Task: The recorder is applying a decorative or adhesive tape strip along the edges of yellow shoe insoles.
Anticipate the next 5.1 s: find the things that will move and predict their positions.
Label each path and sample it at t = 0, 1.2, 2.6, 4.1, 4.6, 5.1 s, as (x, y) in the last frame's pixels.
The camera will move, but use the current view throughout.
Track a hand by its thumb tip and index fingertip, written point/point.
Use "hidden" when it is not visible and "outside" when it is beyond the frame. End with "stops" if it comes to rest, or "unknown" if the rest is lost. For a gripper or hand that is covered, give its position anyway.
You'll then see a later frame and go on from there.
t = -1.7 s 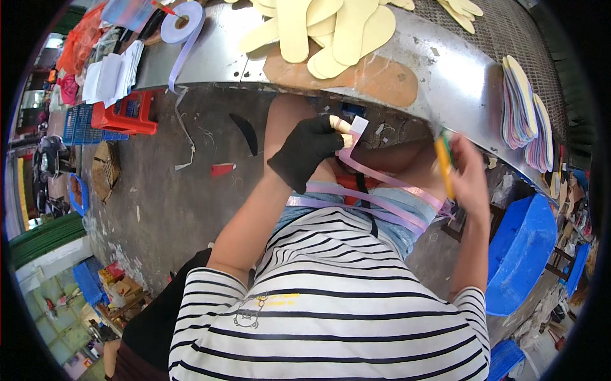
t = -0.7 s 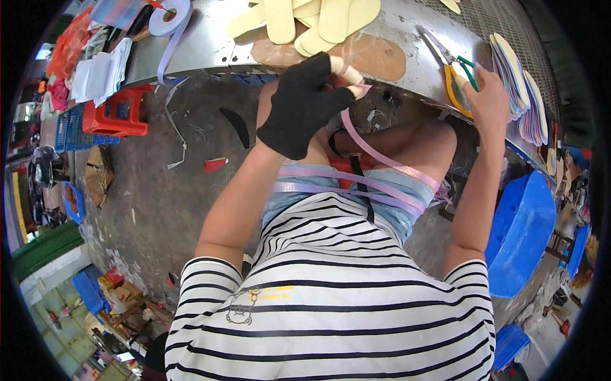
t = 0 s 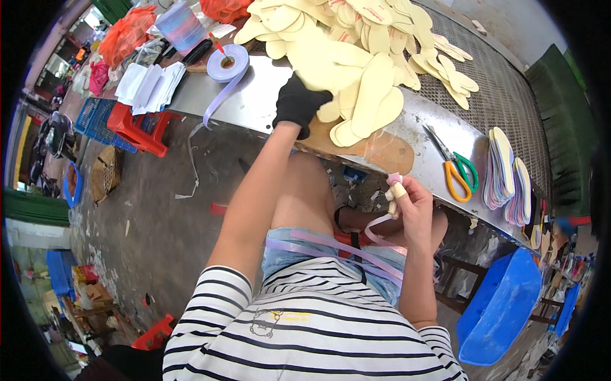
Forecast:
pink-lilac tape strip: (374, 223) (408, 197) (454, 218) (396, 216) (397, 217) (407, 219)
yellow insole: (313, 55) (372, 123) (430, 165) (369, 161) (369, 156) (370, 154)
yellow insole: hidden hidden (375, 67) (346, 78) stops
left hand: (329, 95)/(308, 78) (365, 160)/(369, 150) (354, 103)/(353, 74) (376, 180)/(373, 151) (387, 152)/(388, 130) (387, 145)/(385, 120)
right hand: (394, 185)/(389, 183) (425, 127)/(421, 119) (453, 161)/(458, 157) (404, 163)/(409, 161) (393, 149)/(386, 151) (397, 170)/(404, 166)

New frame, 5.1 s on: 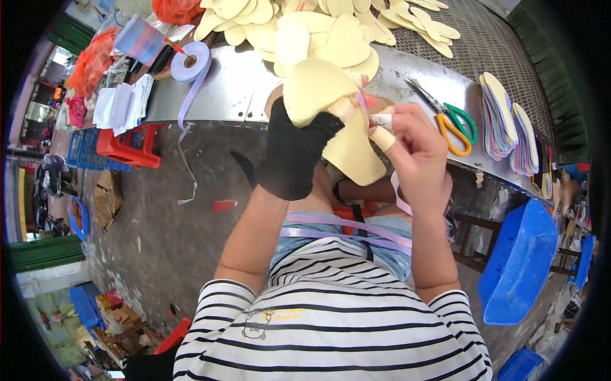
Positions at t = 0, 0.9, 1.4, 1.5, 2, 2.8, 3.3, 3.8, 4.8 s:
pink-lilac tape strip: (396, 186) (397, 193) (395, 182) (392, 182) (351, 125) (368, 129) (376, 178) (376, 161) (376, 156)
yellow insole: (336, 119) (336, 119) (343, 116) (341, 109) (303, 97) (336, 96) (351, 108) (338, 161) (339, 169)
left hand: (351, 104)/(349, 79) (345, 102)/(345, 80) (355, 98)/(356, 76) (354, 93)/(360, 71) (319, 89)/(329, 76) (361, 110)/(355, 88) (370, 139)/(364, 113) (344, 168)/(351, 139) (342, 160)/(351, 146)
right hand: (375, 132)/(384, 126) (375, 129)/(378, 124) (367, 140)/(367, 133) (362, 136)/(361, 132) (363, 128)/(359, 126) (357, 139)/(359, 138) (361, 113)/(360, 113) (365, 167)/(364, 153) (385, 171)/(392, 161)

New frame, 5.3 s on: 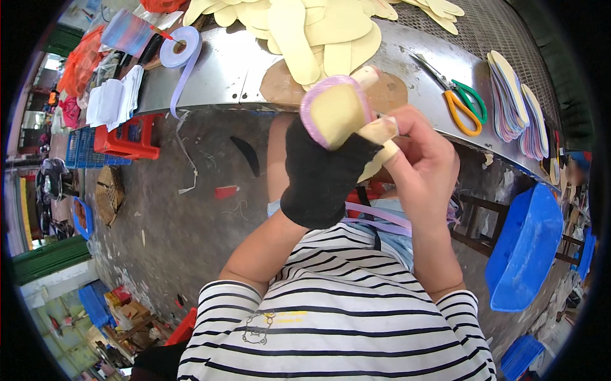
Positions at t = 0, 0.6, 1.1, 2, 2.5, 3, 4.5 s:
scissors with orange and green handles: (452, 91) (452, 91) (452, 91) (407, 173) (392, 167) (427, 79) (427, 79)
pink-lilac tape strip: (374, 119) (352, 112) (360, 128) (357, 154) (375, 165) (411, 192) (400, 184)
yellow insole: (344, 124) (329, 114) (319, 99) (290, 139) (313, 136) (352, 110) (368, 138)
left hand: (368, 110)/(357, 77) (335, 98)/(347, 86) (345, 98)/(347, 96) (281, 95)/(311, 75) (313, 102)/(327, 89) (358, 101)/(359, 96) (366, 67)/(375, 77)
right hand: (372, 142)/(378, 133) (362, 110)/(359, 109) (362, 131)/(361, 133) (389, 209)/(405, 170) (387, 186)/(406, 175) (380, 135)/(389, 133) (380, 138)/(390, 144)

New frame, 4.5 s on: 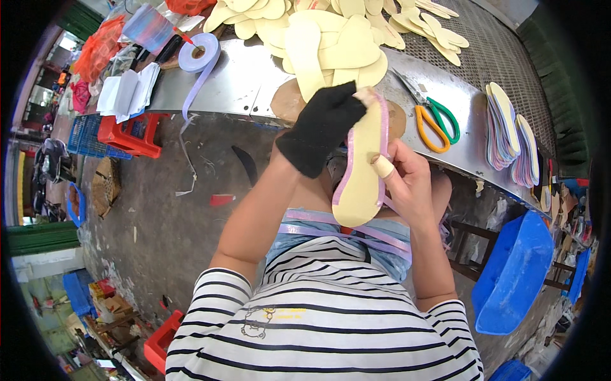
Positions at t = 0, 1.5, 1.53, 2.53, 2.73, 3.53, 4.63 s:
pink-lilac tape strip: (390, 203) (399, 216) (400, 215) (396, 187) (395, 186) (385, 188) (384, 184)
yellow insole: (363, 160) (375, 170) (374, 165) (511, 106) (508, 112) (502, 114) (502, 114)
yellow insole: (305, 55) (305, 55) (305, 55) (305, 55) (305, 55) (303, 55) (348, 123)
left hand: (367, 96)/(374, 105) (362, 128)/(366, 130) (359, 127)/(364, 131) (372, 129)/(379, 121) (381, 144)/(393, 123) (307, 79)/(295, 74) (365, 139)/(358, 111)
right hand: (375, 160)/(383, 167) (395, 118)/(387, 126) (393, 122)/(386, 127) (497, 125)/(512, 115) (500, 121)/(513, 111) (400, 133)/(393, 130) (391, 126)/(389, 115)

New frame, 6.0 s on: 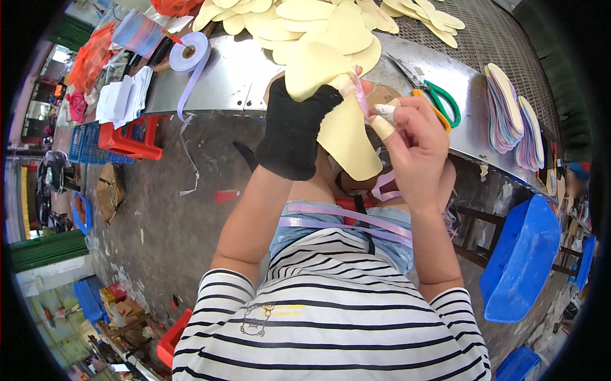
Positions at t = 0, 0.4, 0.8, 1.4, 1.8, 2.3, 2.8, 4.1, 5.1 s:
pink-lilac tape strip: (380, 186) (387, 189) (367, 119) (365, 128) (358, 127) (357, 184) (362, 189) (389, 135) (351, 206)
yellow insole: (334, 107) (344, 98) (313, 90) (314, 88) (325, 84) (356, 93) (356, 108) (339, 168) (322, 134)
left hand: (340, 86)/(344, 65) (351, 74)/(357, 61) (328, 86)/(342, 73) (322, 80)/(333, 65) (341, 83)/(346, 70) (372, 111)/(364, 94) (372, 130)/(369, 106) (331, 187)/(333, 173) (350, 121)/(342, 96)
right hand: (379, 121)/(385, 118) (365, 122)/(369, 122) (366, 112)/(357, 110) (370, 136)/(367, 133) (360, 142)/(359, 144) (354, 145)/(358, 149) (379, 99)/(376, 112) (425, 113)/(425, 104) (353, 139)/(357, 138)

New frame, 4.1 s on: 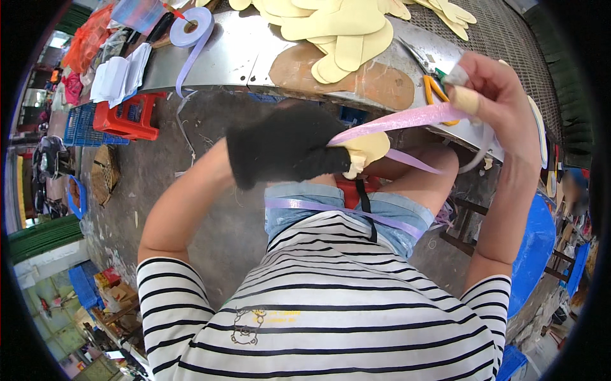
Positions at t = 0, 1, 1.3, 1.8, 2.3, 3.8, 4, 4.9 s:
scissors with orange and green handles: (430, 74) (430, 74) (430, 74) (430, 74) (430, 74) (437, 96) (447, 77) (447, 77)
pink-lilac tape strip: (406, 118) (365, 190) (361, 115) (383, 113) (385, 150) (387, 220) stops
yellow insole: (358, 148) (346, 110) (332, 99) (323, 96) (333, 115) (331, 108) (345, 105) (376, 140)
left hand: (344, 168)/(344, 154) (371, 100)/(362, 73) (350, 73)/(344, 46) (343, 82)/(357, 78) (352, 114)/(352, 106) (340, 93)/(344, 87) (361, 97)/(359, 86) (385, 84)/(391, 91)
right hand: (448, 100)/(447, 91) (371, 119)/(374, 118) (372, 121)/(374, 119) (383, 99)/(376, 98) (382, 117)/(380, 120) (443, 112)/(451, 109) (391, 117)/(394, 125) (408, 83)/(410, 94)

